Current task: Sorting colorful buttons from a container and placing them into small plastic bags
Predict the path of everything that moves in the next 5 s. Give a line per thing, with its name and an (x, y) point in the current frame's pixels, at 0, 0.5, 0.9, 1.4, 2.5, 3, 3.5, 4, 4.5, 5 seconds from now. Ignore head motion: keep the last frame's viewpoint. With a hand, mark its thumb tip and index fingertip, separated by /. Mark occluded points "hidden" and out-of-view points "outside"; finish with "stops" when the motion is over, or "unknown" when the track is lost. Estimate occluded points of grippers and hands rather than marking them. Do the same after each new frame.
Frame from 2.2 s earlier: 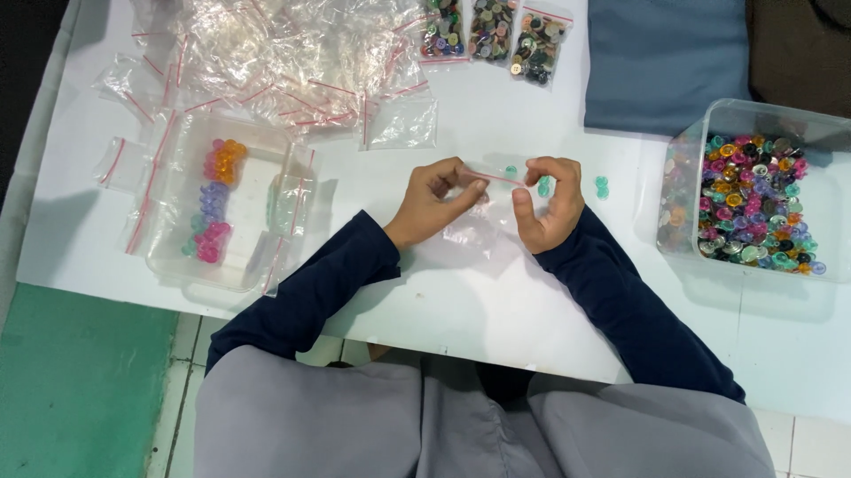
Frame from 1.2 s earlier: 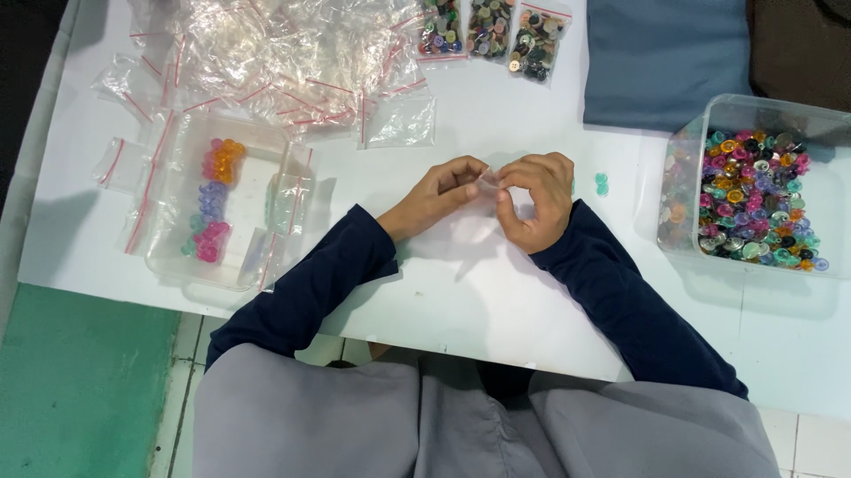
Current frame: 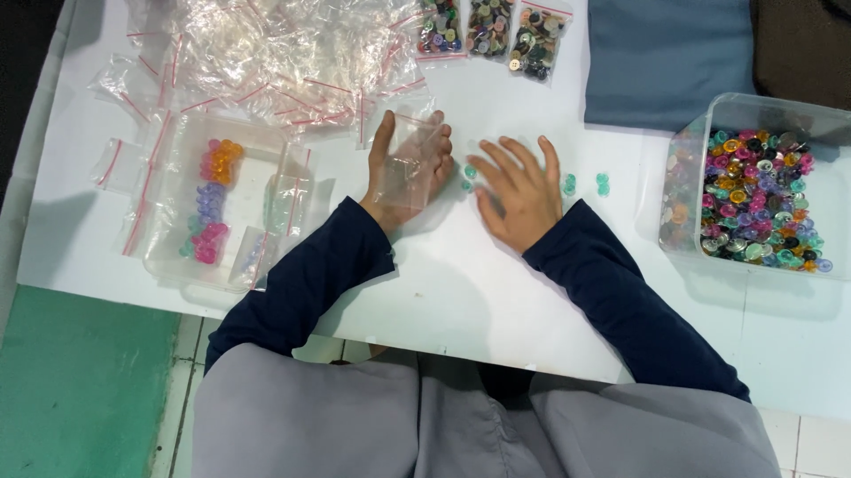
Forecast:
small clear zip bag: (410, 162) (427, 165) (429, 166) (493, 204) (457, 165) (470, 177) (478, 202) (469, 170) (473, 174) (512, 191)
pair of teal buttons: (469, 178) (471, 181) hidden hidden (453, 196) (449, 205) (457, 218) hidden hidden hidden
pair of teal buttons: (508, 170) (508, 170) (508, 170) hidden (501, 183) (515, 186) (513, 195) hidden hidden hidden
left hand: (388, 114)/(441, 118) (414, 119)/(455, 124) (419, 120)/(457, 126) (510, 192)/(516, 175) (450, 116)/(484, 126) (479, 139)/(507, 151) (504, 186)/(518, 191) (463, 123)/(504, 142) (475, 129)/(509, 147) (523, 156)/(554, 166)
right hand: (478, 185)/(469, 159) (469, 197)/(465, 188) (474, 222)/(471, 217) (538, 186)/(540, 176) (497, 204)/(489, 188) (515, 192)/(517, 180) (518, 200)/(518, 194) (537, 184)/(533, 167) (542, 179)/(542, 166) (563, 173)/(553, 159)

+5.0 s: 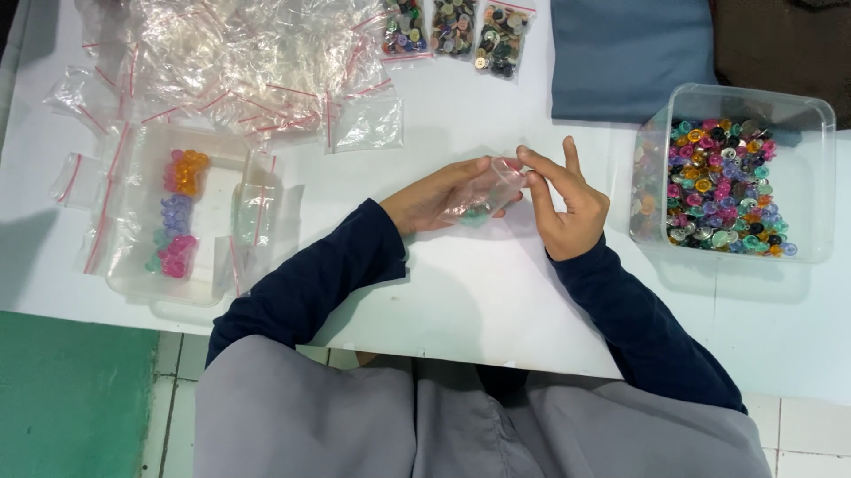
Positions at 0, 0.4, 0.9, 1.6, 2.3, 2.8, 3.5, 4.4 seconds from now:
small clear zip bag: (484, 191) (469, 168) (478, 178) (481, 185) (488, 205) (487, 188) (505, 151) (508, 150)
pair of teal buttons: (572, 178) (572, 178) (572, 178) (572, 178) (541, 161) hidden hidden hidden
left hand: (491, 155)/(524, 163) (458, 118)/(498, 127) (477, 133)/(511, 146) (480, 138)/(514, 157) (499, 169)/(525, 174) (485, 142)/(515, 159) (472, 141)/(502, 137) (503, 184)/(505, 173)
right hand: (530, 172)/(520, 157) (538, 164)/(543, 137) (540, 177)/(531, 166) (578, 148)/(567, 135) (540, 165)/(543, 147) (536, 165)/(531, 148) (518, 170)/(517, 167) (512, 179)/(519, 163)

